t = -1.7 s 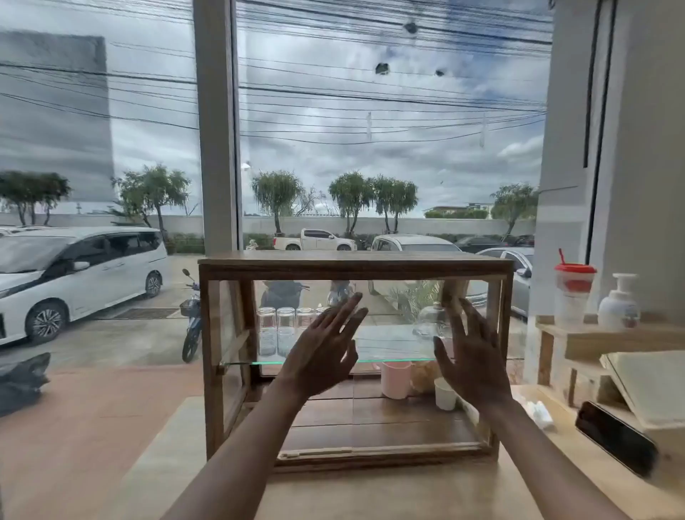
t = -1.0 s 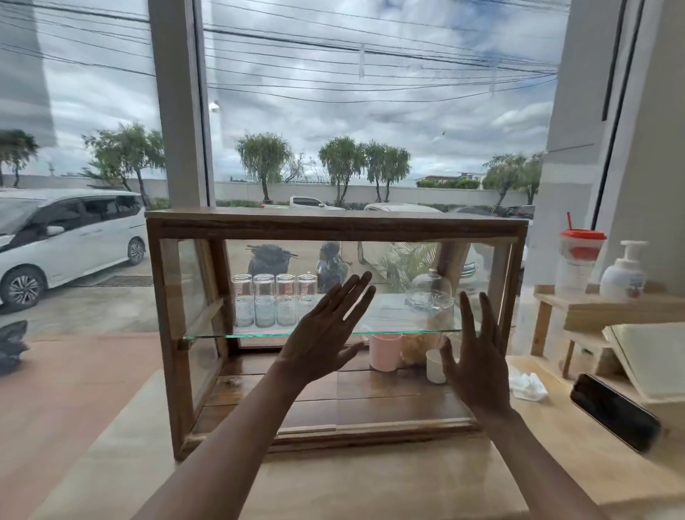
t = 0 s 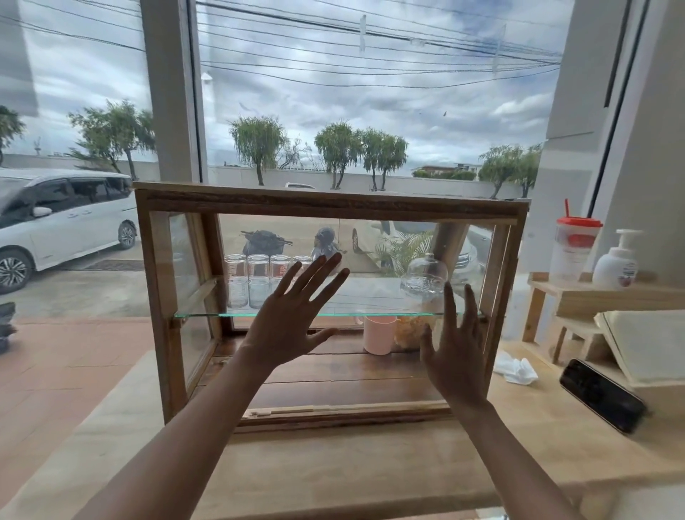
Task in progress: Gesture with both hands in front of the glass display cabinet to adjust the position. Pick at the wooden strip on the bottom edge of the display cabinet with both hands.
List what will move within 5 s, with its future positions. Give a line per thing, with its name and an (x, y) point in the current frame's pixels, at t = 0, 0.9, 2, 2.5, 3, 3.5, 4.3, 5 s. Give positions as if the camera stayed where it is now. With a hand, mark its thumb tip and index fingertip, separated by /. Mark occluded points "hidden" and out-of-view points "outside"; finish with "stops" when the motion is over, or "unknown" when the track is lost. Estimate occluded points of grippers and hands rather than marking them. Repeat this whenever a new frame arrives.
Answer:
sliding glass cabinet door: (409, 316) (408, 315) (391, 312) (384, 314) (373, 310) (366, 311) (356, 303) (356, 303)
left hand: (337, 328)/(341, 267) (340, 334)/(348, 277) (300, 335)/(307, 278) (291, 335)/(299, 279) (284, 336)/(290, 279) (275, 337)/(282, 279) (201, 373)/(206, 341) (202, 428)/(201, 403)
right hand: (428, 323)/(450, 285) (441, 317)/(476, 297) (405, 321)/(440, 297) (398, 320)/(435, 296) (391, 320)/(429, 295) (385, 320)/(423, 295) (351, 340)/(360, 316) (216, 415)/(220, 400)

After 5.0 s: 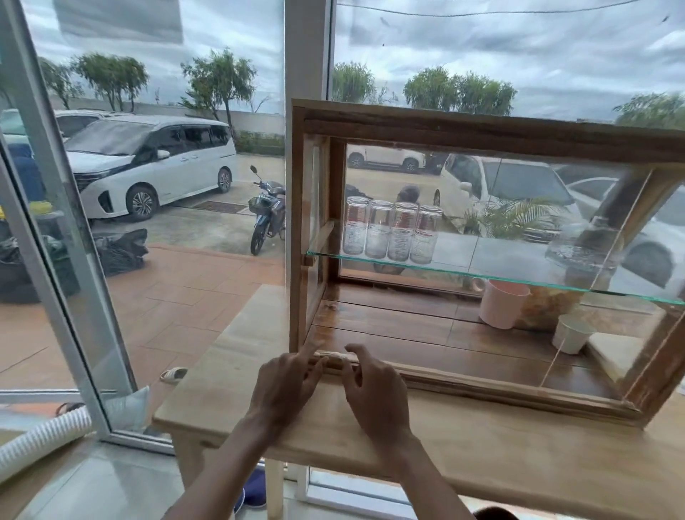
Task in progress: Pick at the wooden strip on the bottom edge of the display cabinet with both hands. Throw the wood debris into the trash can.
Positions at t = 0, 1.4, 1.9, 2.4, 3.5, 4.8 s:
small pale wood splinter: (326, 355) (324, 354) (320, 352) (304, 353) outside outside
thin wood sliver: (345, 358) (341, 357) (342, 357) (342, 357) (82, 507) outside
left hand: (324, 367)/(323, 342) (325, 354)/(328, 348) (324, 358)/(324, 352) (310, 355)/(306, 352) outside outside
right hand: (341, 358)/(343, 344) (341, 354)/(339, 350) (343, 357)/(342, 349) (339, 358)/(342, 352) (92, 504)/(97, 500) outside

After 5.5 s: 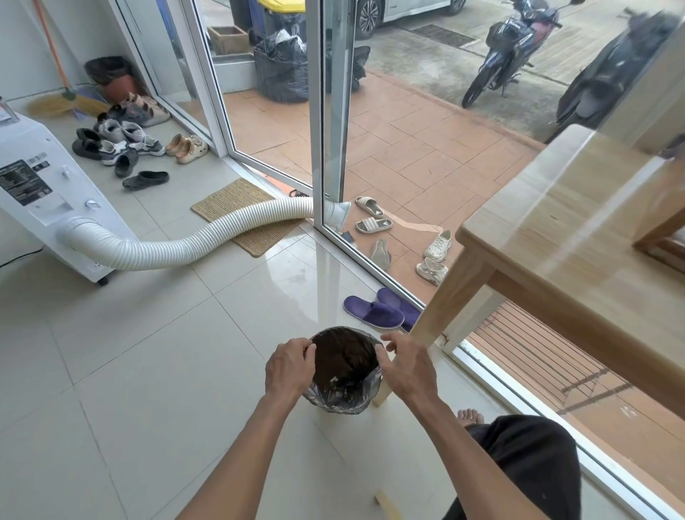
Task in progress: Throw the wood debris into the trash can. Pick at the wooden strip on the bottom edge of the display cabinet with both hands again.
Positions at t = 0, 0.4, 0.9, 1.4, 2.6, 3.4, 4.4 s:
short pale wood chip: hidden hidden hidden hidden outside outside (594, 209)
left hand: (311, 342)/(309, 344) (293, 343)/(267, 308) (290, 279)/(260, 213) (519, 259)/(515, 165) outside outside (585, 217)/(588, 207)
right hand: (379, 342)/(380, 339) (348, 334)/(365, 292) (375, 263)/(398, 189) (652, 258)/outside outside outside outside

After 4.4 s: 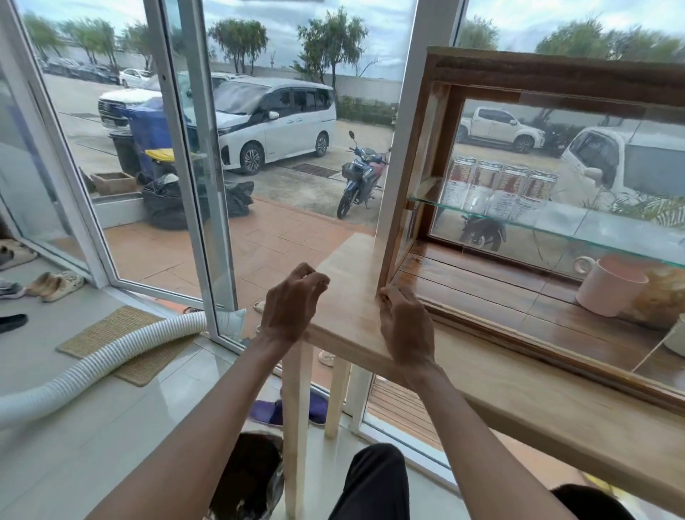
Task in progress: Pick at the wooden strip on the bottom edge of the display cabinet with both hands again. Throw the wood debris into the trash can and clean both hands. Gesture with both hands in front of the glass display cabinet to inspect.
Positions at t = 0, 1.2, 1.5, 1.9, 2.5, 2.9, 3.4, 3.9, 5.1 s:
short pale wood chip: (325, 281) (144, 424) (146, 418) (165, 431) (200, 437) (215, 440) hidden hidden hidden
left hand: (322, 286)/(323, 280) (156, 417)/(154, 416) (158, 412)/(157, 412) (168, 429)/(165, 434) (204, 434)/(201, 438) (206, 438)/(202, 436) (180, 446)/(180, 442) (137, 441)/(120, 419) (286, 322)/(269, 272)
right hand: (382, 300)/(380, 293) (232, 424)/(232, 435) (235, 402)/(227, 404) (242, 406)/(238, 410) (250, 406)/(249, 411) (247, 412)/(246, 416) (236, 422)/(241, 421) (205, 413)/(222, 387) (352, 313)/(371, 266)

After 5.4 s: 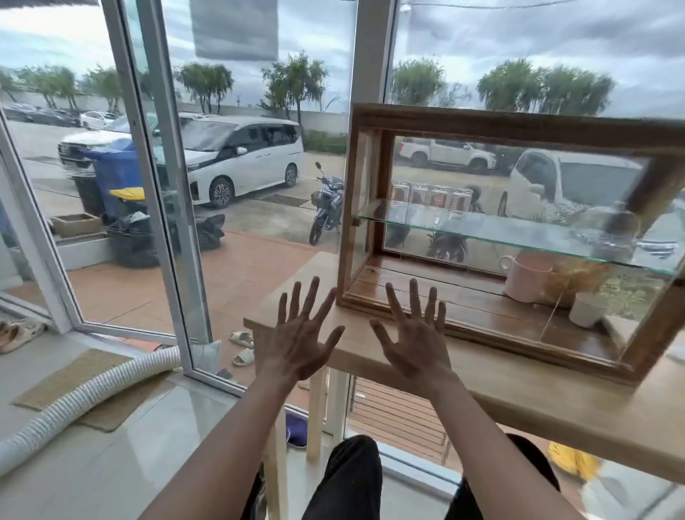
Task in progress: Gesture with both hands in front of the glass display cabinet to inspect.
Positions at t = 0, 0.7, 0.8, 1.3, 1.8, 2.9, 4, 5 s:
sliding glass cabinet door: (514, 241) (514, 241) (514, 241) (514, 241) (514, 241) (514, 241) (492, 236) (485, 233)
left hand: (341, 326)/(331, 285) (437, 273)/(447, 226) (444, 265)/(452, 217) (465, 257)/(459, 210) (462, 256)/(457, 211) (430, 249)/(429, 207) (449, 251)/(443, 200) (459, 235)/(460, 188)
right hand: (374, 321)/(391, 284) (491, 277)/(521, 228) (499, 269)/(534, 221) (500, 268)/(539, 219) (499, 267)/(539, 217) (473, 263)/(498, 216) (580, 269)/(608, 231) (570, 247)/(579, 212)

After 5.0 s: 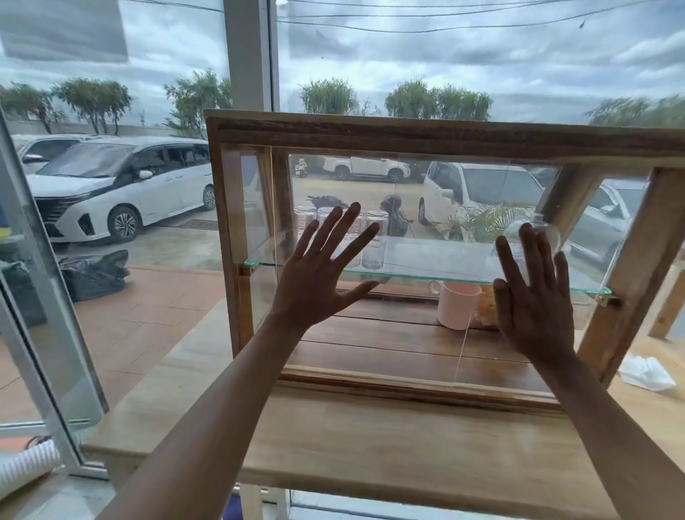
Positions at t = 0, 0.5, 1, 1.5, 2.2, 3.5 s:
sliding glass cabinet door: (407, 273) (407, 273) (408, 272) (414, 273) (471, 281) (495, 283)
left hand: (376, 276)/(369, 218) (428, 281)/(376, 217) (478, 321)/(393, 251) (483, 318)/(393, 250) (438, 311)/(351, 248) (398, 321)/(349, 251)
right hand: (503, 276)/(506, 236) (494, 280)/(505, 236) (492, 280)/(506, 234) (493, 279)/(507, 234) (495, 279)/(508, 233) (509, 291)/(538, 241)

